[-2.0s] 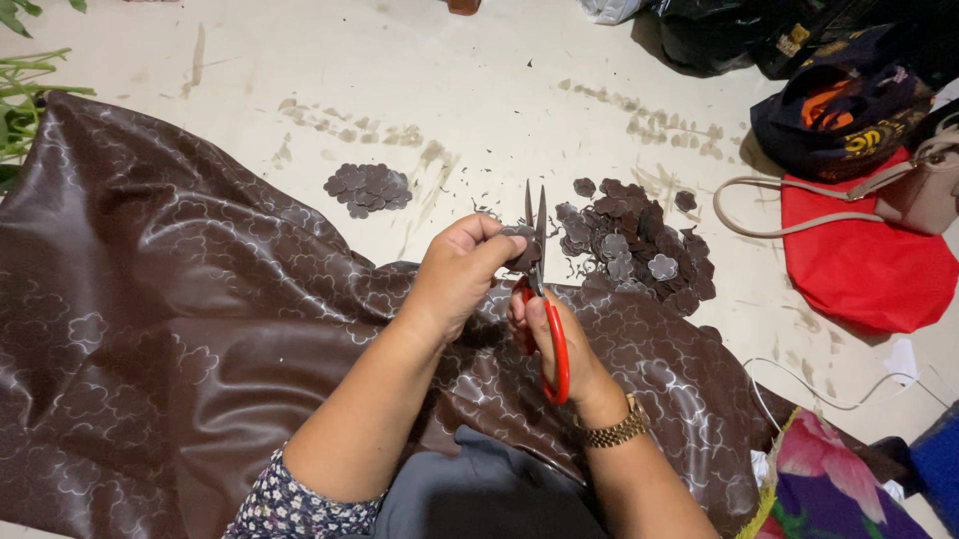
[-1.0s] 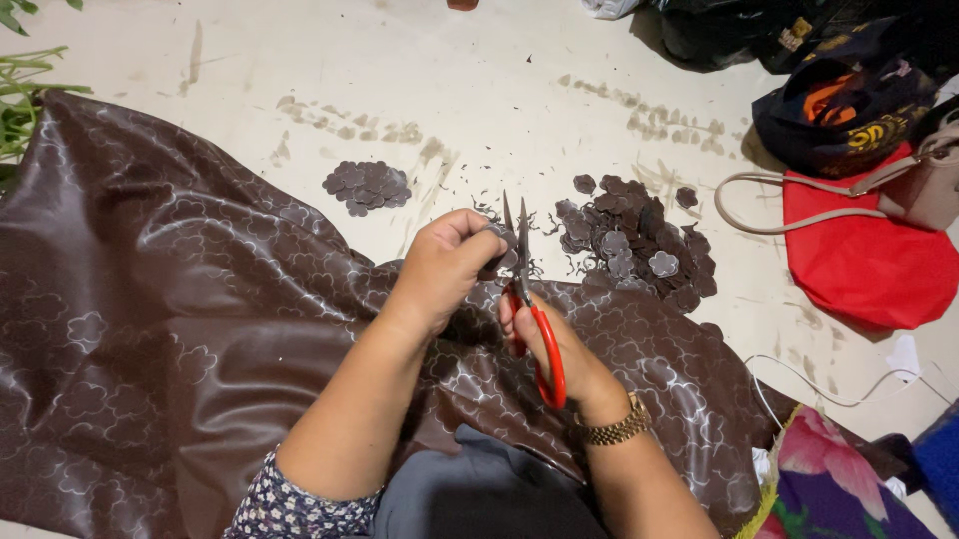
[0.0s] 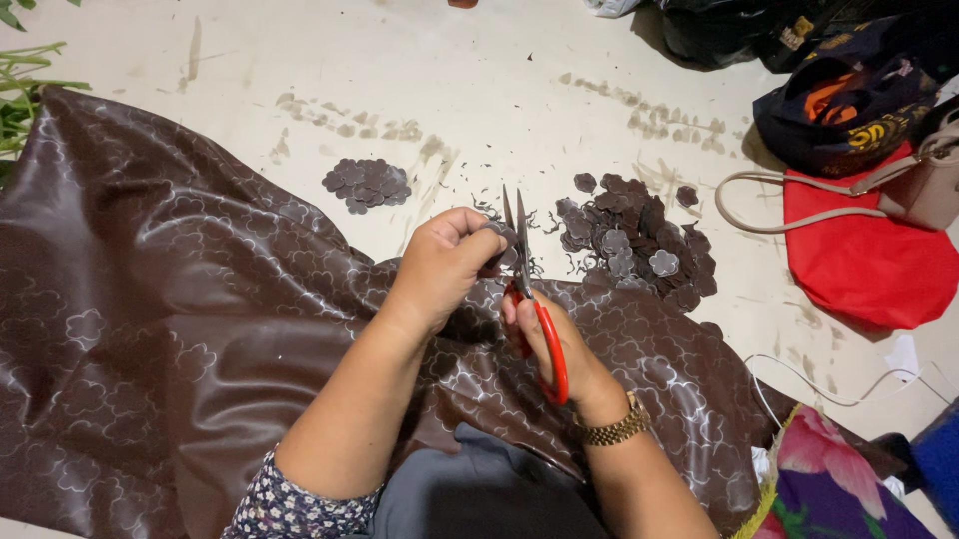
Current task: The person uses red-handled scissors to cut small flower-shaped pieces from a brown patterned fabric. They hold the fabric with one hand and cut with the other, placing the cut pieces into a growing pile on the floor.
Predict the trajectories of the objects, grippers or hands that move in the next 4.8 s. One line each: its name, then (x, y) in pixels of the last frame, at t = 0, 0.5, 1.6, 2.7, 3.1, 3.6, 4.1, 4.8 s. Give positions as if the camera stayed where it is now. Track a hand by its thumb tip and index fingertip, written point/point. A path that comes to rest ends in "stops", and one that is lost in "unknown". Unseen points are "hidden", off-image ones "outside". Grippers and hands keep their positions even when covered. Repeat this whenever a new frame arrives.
small brown flower-shaped fabric piece: (502, 241) (495, 233) (504, 228) (499, 225) (493, 221) (497, 231) (494, 228) (497, 236)
left hand: (498, 238)/(498, 243) (490, 230)/(496, 237) (509, 236)/(509, 229) (505, 234)/(504, 225) (500, 232)/(495, 213) (503, 243)/(496, 215) (500, 240)/(489, 211) (501, 248)/(489, 219)

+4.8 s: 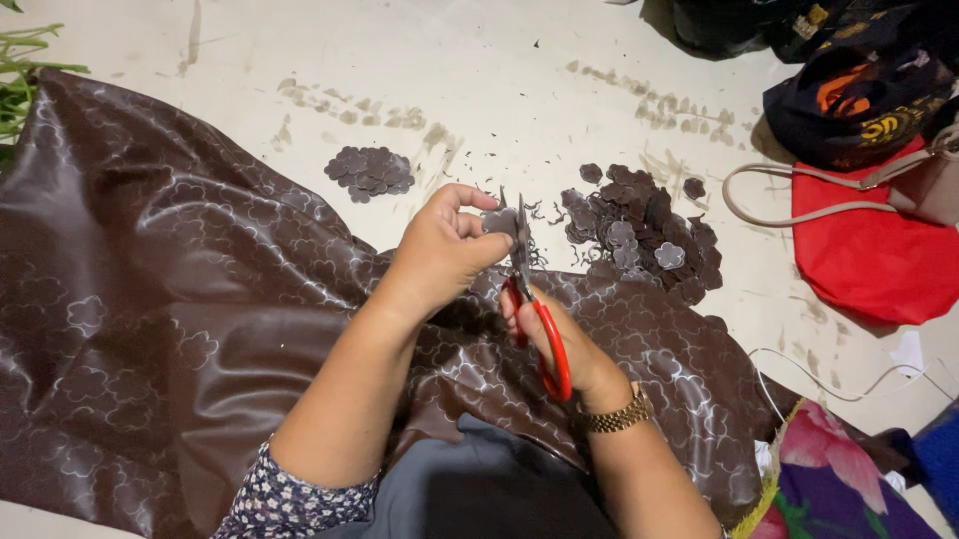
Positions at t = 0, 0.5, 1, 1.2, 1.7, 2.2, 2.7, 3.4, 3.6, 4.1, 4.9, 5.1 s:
red-handled scissors: (526, 290) (526, 287) (525, 289) (526, 286) (528, 289) (535, 287) (537, 288) (544, 280) (542, 279) (540, 278) (535, 281) (533, 281)
small brown flower-shaped fabric piece: (502, 226) (499, 223) (501, 226) (499, 224) (509, 230) (519, 233) (521, 231) (523, 233) (521, 233) (515, 231) (506, 232) (503, 231)
left hand: (505, 239)/(494, 208) (503, 235)/(491, 206) (504, 239)/(493, 209) (504, 238)/(492, 209) (508, 237)/(499, 229) (519, 239)/(516, 237) (518, 233)/(516, 238) (519, 234)/(515, 240) (515, 232)/(512, 237) (511, 228)/(506, 238) (502, 227)/(500, 234) (498, 224)/(501, 232)
right hand: (522, 308)/(506, 318) (523, 300)/(508, 317) (518, 307)/(507, 317) (522, 300)/(510, 317) (524, 311)/(500, 314) (532, 306)/(503, 307) (537, 307)/(503, 315) (538, 292)/(519, 313) (535, 292)/(520, 312) (534, 289)/(521, 311) (526, 289)/(519, 316) (526, 291)/(521, 319)

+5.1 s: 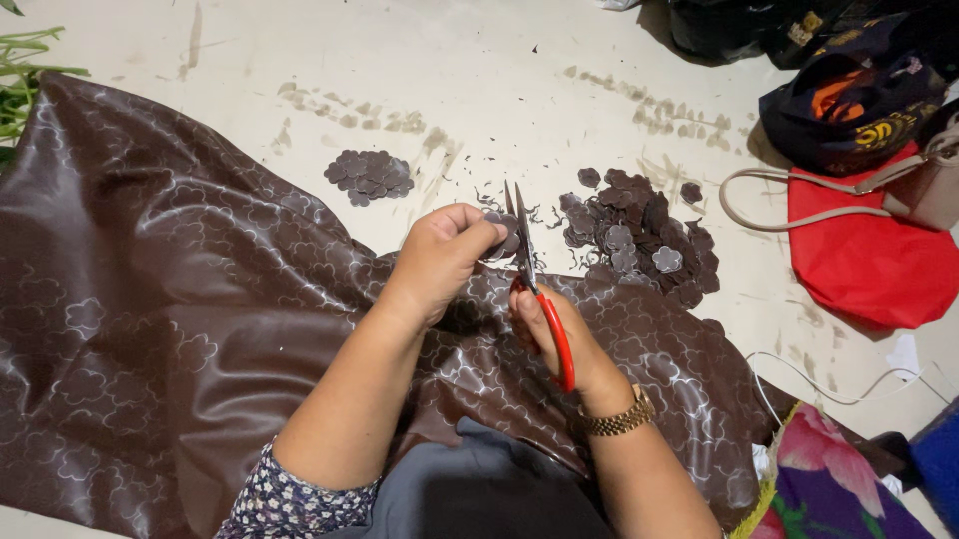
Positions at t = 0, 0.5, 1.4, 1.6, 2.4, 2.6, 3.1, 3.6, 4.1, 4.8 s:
small brown flower-shaped fabric piece: (502, 235) (497, 231) (489, 223) (488, 222) (498, 205) (493, 214) (501, 217) (499, 213) stops

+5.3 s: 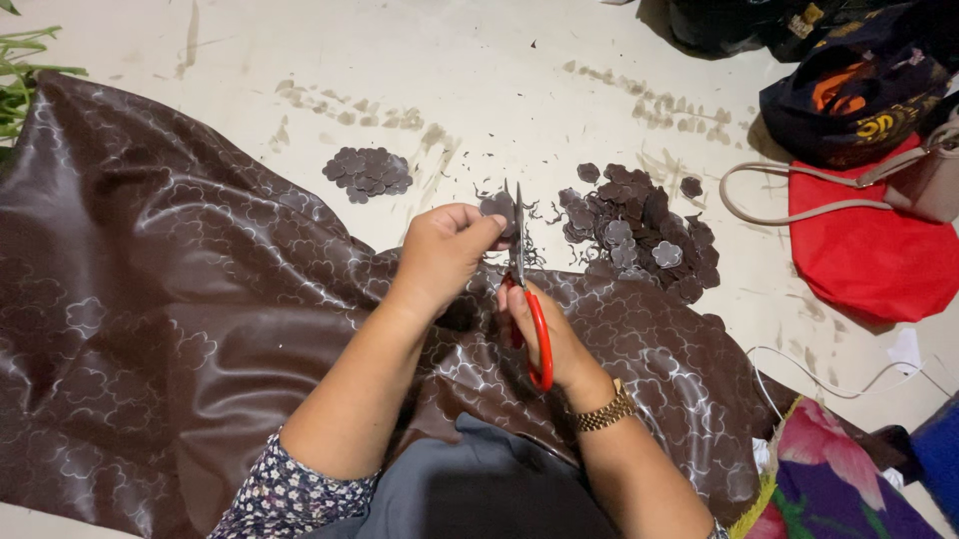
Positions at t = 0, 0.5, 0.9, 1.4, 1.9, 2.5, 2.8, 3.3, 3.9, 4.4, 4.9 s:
small brown flower-shaped fabric piece: (499, 211) (500, 211) (496, 215) (498, 222) (497, 220) (502, 227) (502, 228) (509, 232) (511, 233) (513, 230) (520, 238)
left hand: (498, 219)/(499, 235) (500, 220)/(499, 235) (494, 223)/(494, 237) (496, 230)/(490, 248) (496, 227)/(492, 244) (502, 233)/(501, 230) (502, 234)/(504, 232) (508, 237)/(508, 235) (509, 235)/(513, 232) (513, 233)/(515, 237) (523, 236)/(521, 242)
right hand: (514, 290)/(502, 314) (519, 292)/(507, 315) (517, 293)/(507, 318) (517, 299)/(505, 320) (518, 294)/(504, 319) (519, 301)/(501, 317) (522, 302)/(504, 322) (522, 304)/(499, 312) (527, 310)/(499, 313) (527, 296)/(510, 314) (532, 292)/(511, 310)

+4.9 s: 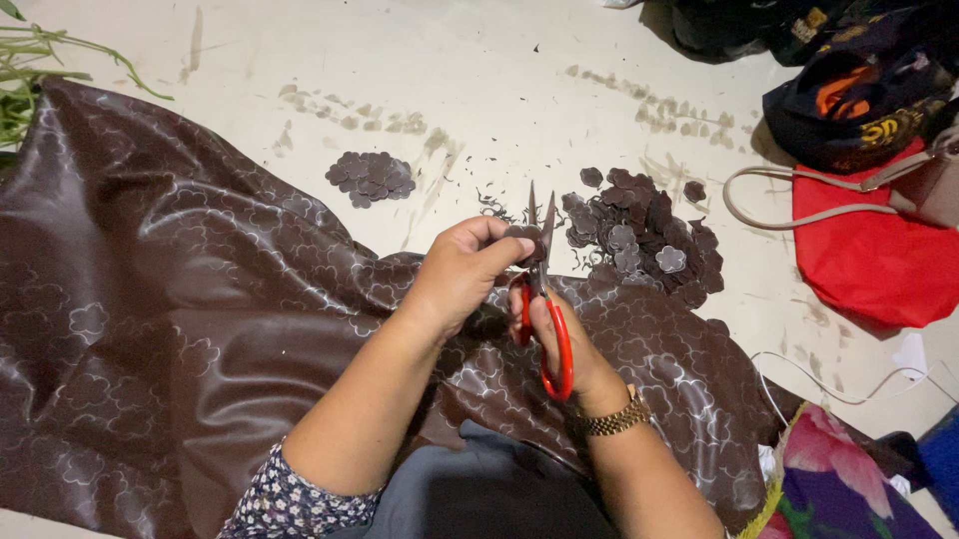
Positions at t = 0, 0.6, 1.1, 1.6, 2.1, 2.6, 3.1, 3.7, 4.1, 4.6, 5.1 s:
small brown flower-shaped fabric piece: (524, 244) (530, 243) (524, 242) (516, 241) (508, 238) (501, 235) (497, 228) (505, 213) stops
left hand: (527, 241)/(525, 248) (529, 243)/(525, 255) (519, 239)/(517, 251) (513, 235)/(513, 244) (505, 228)/(505, 239) (499, 224)/(497, 236) (497, 219)/(498, 230) (508, 220)/(513, 232) (514, 225)/(521, 238) stops
right hand: (536, 298)/(514, 315) (534, 290)/(517, 309) (536, 293)/(517, 313) (531, 292)/(515, 313) (528, 293)/(520, 320) (520, 294)/(521, 323) (517, 295)/(515, 324) (518, 290)/(514, 313) (530, 286)/(515, 307) stops

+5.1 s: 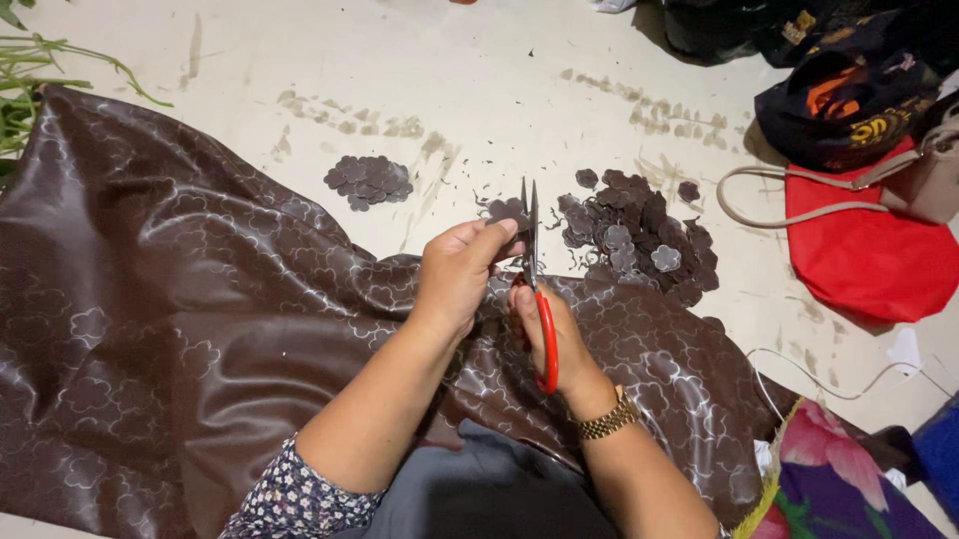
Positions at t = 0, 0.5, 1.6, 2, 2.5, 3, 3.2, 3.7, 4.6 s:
small brown flower-shaped fabric piece: (508, 216) (512, 223) (499, 219) (498, 224) (494, 224) (489, 233) (489, 232) (491, 230) (497, 233)
left hand: (507, 224)/(516, 238) (513, 232)/(520, 245) (498, 225)/(507, 235) (501, 233)/(502, 248) (496, 232)/(499, 246) (493, 241)/(490, 253) (493, 242)/(490, 255) (495, 238)/(496, 250) (501, 241)/(505, 247)
right hand: (526, 288)/(514, 314) (526, 294)/(511, 315) (521, 298)/(506, 318) (519, 298)/(510, 319) (519, 298)/(511, 322) (513, 310)/(507, 325) stops

